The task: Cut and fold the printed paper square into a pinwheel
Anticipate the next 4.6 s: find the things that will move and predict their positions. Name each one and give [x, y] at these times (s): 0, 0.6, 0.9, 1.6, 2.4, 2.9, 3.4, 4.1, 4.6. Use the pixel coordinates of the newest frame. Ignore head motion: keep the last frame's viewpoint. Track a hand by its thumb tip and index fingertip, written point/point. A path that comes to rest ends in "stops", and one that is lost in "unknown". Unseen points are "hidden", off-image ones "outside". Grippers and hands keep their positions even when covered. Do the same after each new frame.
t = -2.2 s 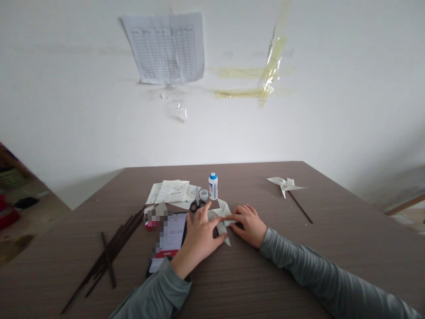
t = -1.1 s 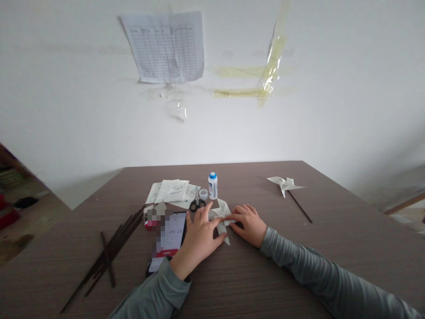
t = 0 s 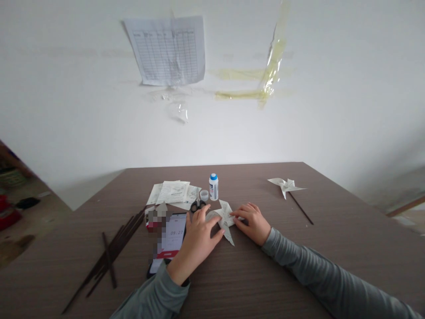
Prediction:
left hand: [218, 229]/[221, 221] [213, 228]/[220, 220] [207, 219]/[213, 215] [152, 210]/[155, 216] [150, 210]/[155, 217] [150, 211]/[155, 217] [149, 212]/[155, 217] [151, 213]/[157, 216] [149, 210]/[156, 217]

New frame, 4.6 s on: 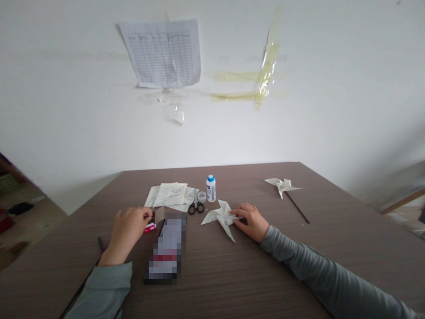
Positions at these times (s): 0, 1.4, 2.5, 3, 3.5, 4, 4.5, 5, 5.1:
small metal pin: hidden [156, 208] [218, 216] stops
left hand: [144, 214]/[152, 220] [150, 209]/[157, 206] [211, 218]/[222, 209] [214, 219]/[219, 217] stops
right hand: [234, 219]/[227, 216] [233, 219]/[227, 216] [218, 217]/[217, 217] [220, 218]/[219, 219] [220, 218]/[218, 220] [219, 218]/[217, 220] [218, 218]/[218, 218] [220, 219]/[220, 222] [221, 218]/[222, 220]

